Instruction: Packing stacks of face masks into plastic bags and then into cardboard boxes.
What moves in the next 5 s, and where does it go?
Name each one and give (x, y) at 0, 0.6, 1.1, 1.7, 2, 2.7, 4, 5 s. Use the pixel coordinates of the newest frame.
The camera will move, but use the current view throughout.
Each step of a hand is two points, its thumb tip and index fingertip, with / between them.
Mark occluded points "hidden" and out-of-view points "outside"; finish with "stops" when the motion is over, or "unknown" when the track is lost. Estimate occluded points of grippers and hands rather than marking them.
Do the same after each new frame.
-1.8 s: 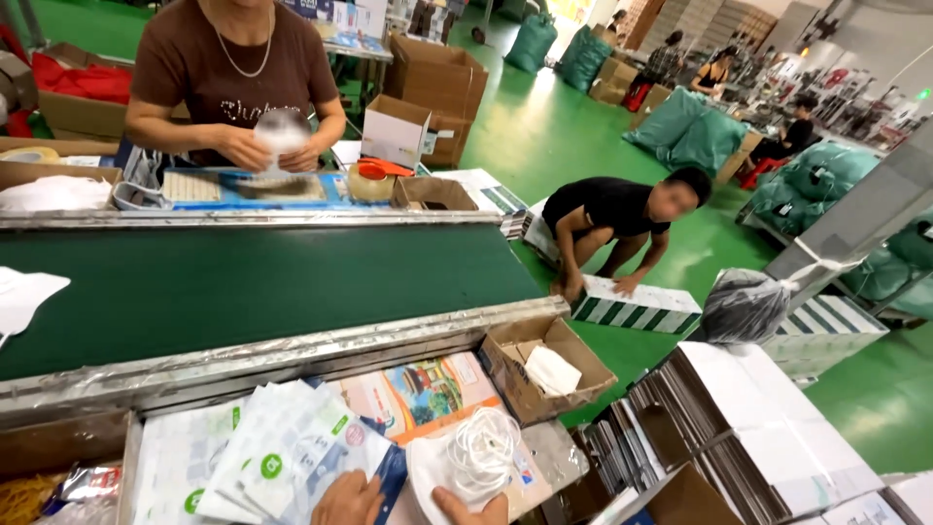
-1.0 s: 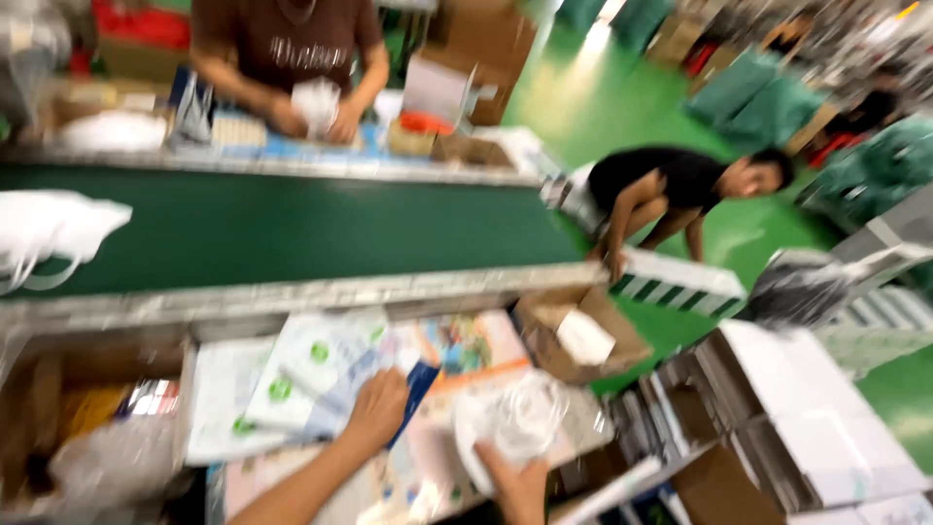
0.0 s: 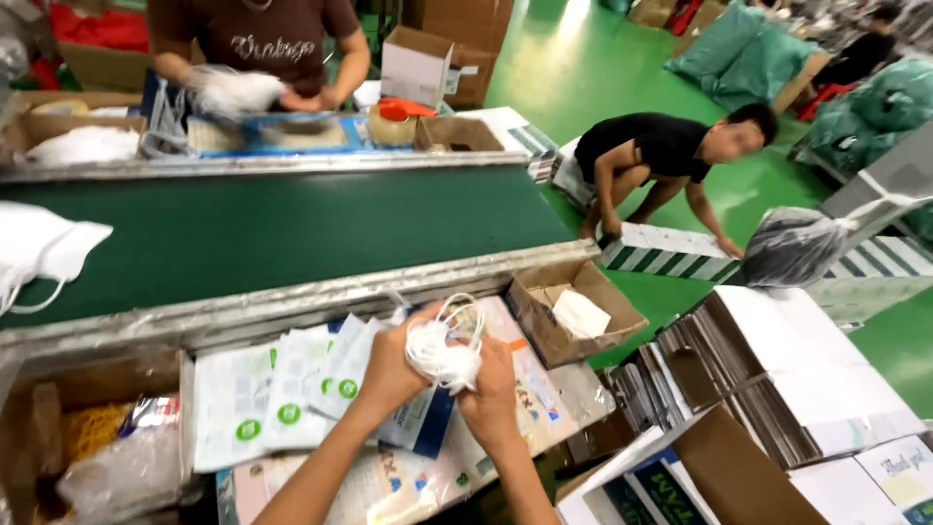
stack of white face masks: (445, 347) (544, 382) (526, 399) (497, 338) (499, 356) (587, 405) hidden hidden
white and blue mask bag: (404, 358) (477, 327) (477, 328) (464, 405) (460, 422) (459, 355) (506, 451) (519, 340)
pile of empty mask bags: (292, 397) (292, 397) (292, 397) (292, 397) (292, 397) (292, 397) (292, 397) (282, 413)
left hand: (440, 354)/(433, 301) (436, 353)/(430, 339) (453, 360)/(463, 345) (461, 419)/(459, 419) (446, 467)/(444, 459) (474, 408)/(476, 403) (543, 447)/(546, 427) (457, 373)/(422, 323)
right hand: (459, 375)/(456, 351) (526, 394)/(539, 376) (530, 418)/(534, 402) (499, 358)/(490, 350) (487, 371)/(492, 353) (557, 425)/(568, 400) (549, 465)/(547, 453) (511, 370)/(562, 324)

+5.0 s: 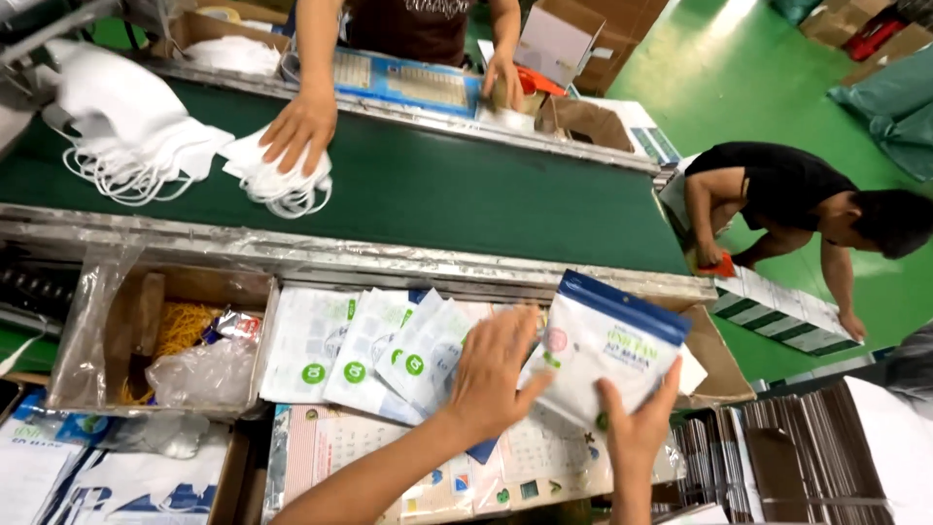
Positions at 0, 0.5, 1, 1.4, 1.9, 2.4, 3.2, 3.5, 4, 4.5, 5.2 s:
white and blue mask bag: (609, 354) (583, 348) (510, 350) (551, 351) stops
pile of empty mask bags: (379, 357) (358, 339) (320, 349) (350, 338) stops
stack of white face masks: (131, 124) (131, 124) (131, 124) (131, 124) (131, 124) (271, 147) (523, 411) (644, 510) (530, 430) (514, 454) (543, 494)
left hand: (548, 372)/(525, 308) (444, 393)/(438, 344) (415, 388)/(402, 344) (444, 385)/(430, 336) (412, 288)/(399, 234) (315, 172)/(290, 136) (462, 388)/(471, 359) (411, 357)/(420, 346) (491, 436)/(493, 400) (480, 464)/(472, 369) (518, 498)/(553, 439)
right hand: (595, 385)/(669, 356) (578, 380)/(641, 347) (530, 362)/(554, 343) (464, 392)/(485, 365) (453, 370)/(463, 350) (458, 382)/(454, 379) (528, 393)/(526, 361) (596, 459)/(605, 420) (560, 459)/(617, 431) (501, 462)/(517, 434) (499, 469)/(528, 412)

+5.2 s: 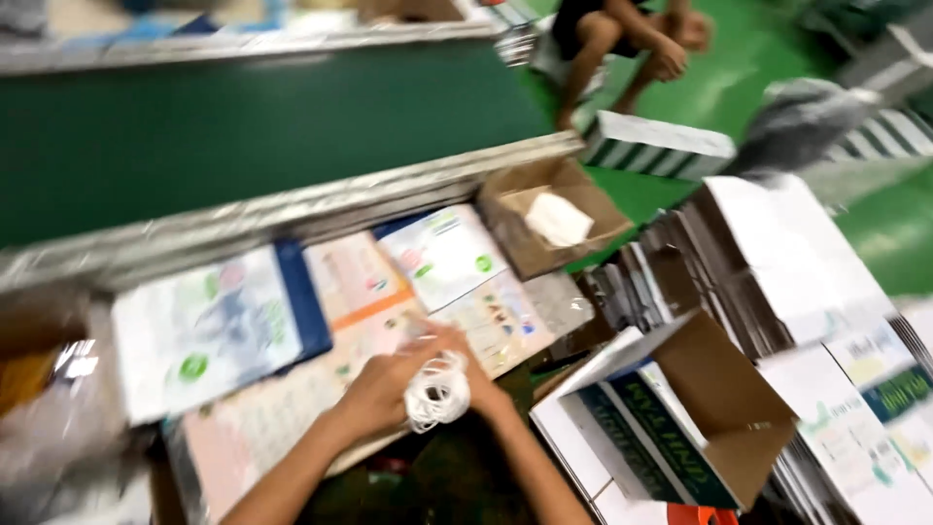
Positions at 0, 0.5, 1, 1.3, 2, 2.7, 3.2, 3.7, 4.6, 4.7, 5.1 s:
stack of white face masks: (436, 388) (465, 313) (439, 315) (373, 308) hidden hidden hidden hidden hidden hidden hidden
white and blue mask bag: hidden (214, 324) (229, 319) (268, 311) (418, 328) (425, 348) (446, 347) (435, 357) (422, 253) (427, 251) (456, 270)
left hand: (436, 397)/(450, 333) (304, 278)/(273, 267) (272, 285)/(267, 287) (319, 305)/(322, 304) (414, 325)/(405, 278) (440, 343)/(434, 323) (451, 341)/(450, 331) (424, 329)/(430, 310) (301, 315)/(265, 271) (308, 321)/(276, 274) (290, 290)/(249, 240)
right hand: (420, 379)/(429, 318) (451, 336)/(469, 309) (423, 341)/(448, 301) (377, 323)/(387, 292) (441, 335)/(446, 326) (468, 330)/(469, 320) (476, 331)/(479, 324) (497, 335)/(504, 323) (431, 256)/(453, 213) (430, 261)/(454, 221) (460, 281)/(481, 248)

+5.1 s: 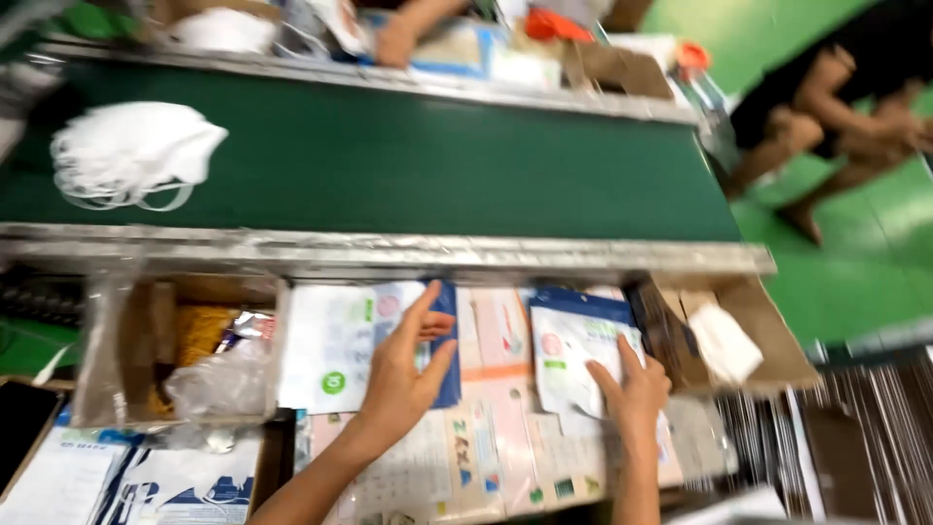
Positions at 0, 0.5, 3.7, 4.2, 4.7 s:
stack of white face masks: (134, 150) (134, 150) hidden (549, 471) (585, 430)
left hand: (450, 341)/(431, 281) (468, 306)/(467, 284) (521, 413)/(549, 392) (540, 482)/(569, 436) (434, 338)/(419, 327)
right hand: (587, 367)/(621, 340) (490, 402)/(498, 399) unknown

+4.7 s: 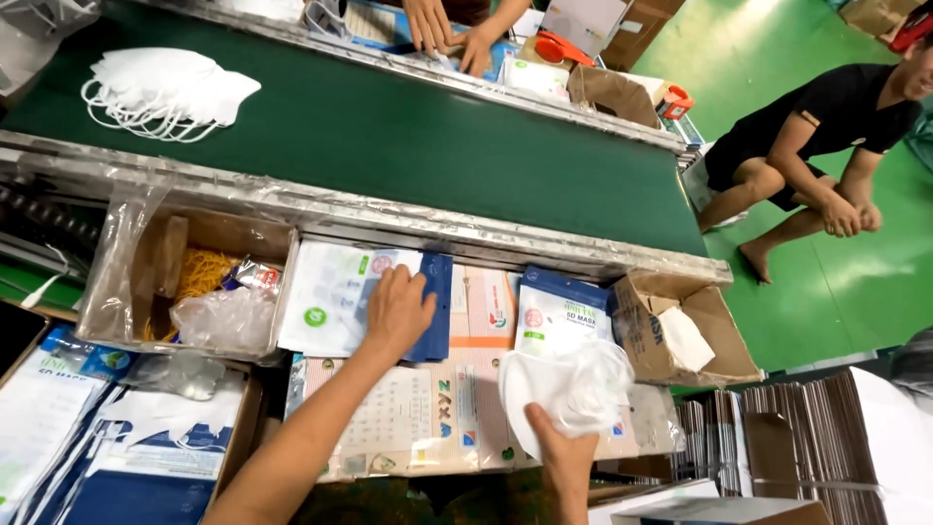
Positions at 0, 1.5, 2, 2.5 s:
white and blue mask bag: (364, 302) (541, 413) (547, 416) (589, 437)
left hand: (433, 298)/(420, 287) (547, 448)/(564, 403) (555, 430)/(564, 404) (573, 426)/(575, 418)
right hand: (531, 408)/(569, 380) (544, 426)/(544, 405) (545, 424)/(551, 411) unknown

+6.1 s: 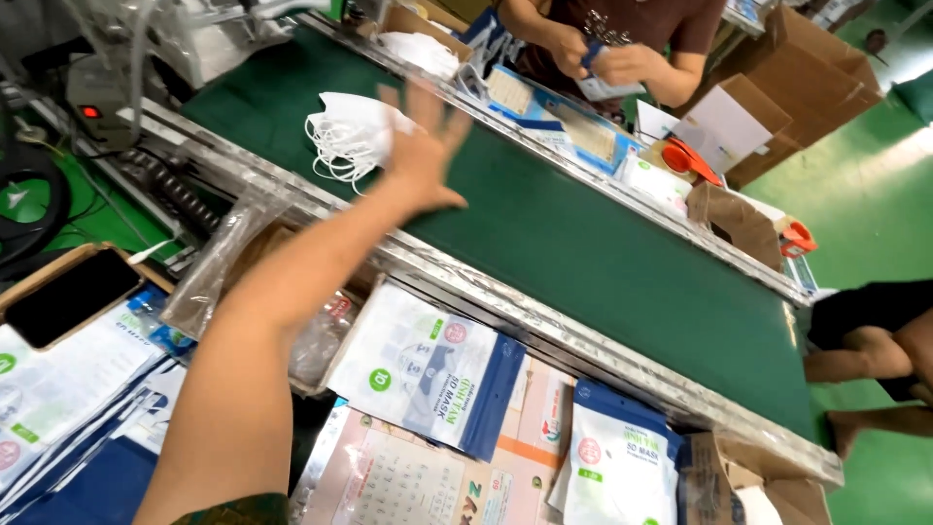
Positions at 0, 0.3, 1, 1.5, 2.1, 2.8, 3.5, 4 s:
stack of white face masks: (353, 134) (421, 164) outside outside outside outside (560, 506) outside
white and blue mask bag: (426, 372) (426, 372) (426, 372) (426, 372) (426, 372) (430, 386) (499, 464) outside
left hand: (459, 205)/(466, 105) (428, 179)/(428, 171) (498, 455)/(512, 424) outside outside (490, 393)/(485, 380) (501, 433)/(520, 415) outside/(564, 523)

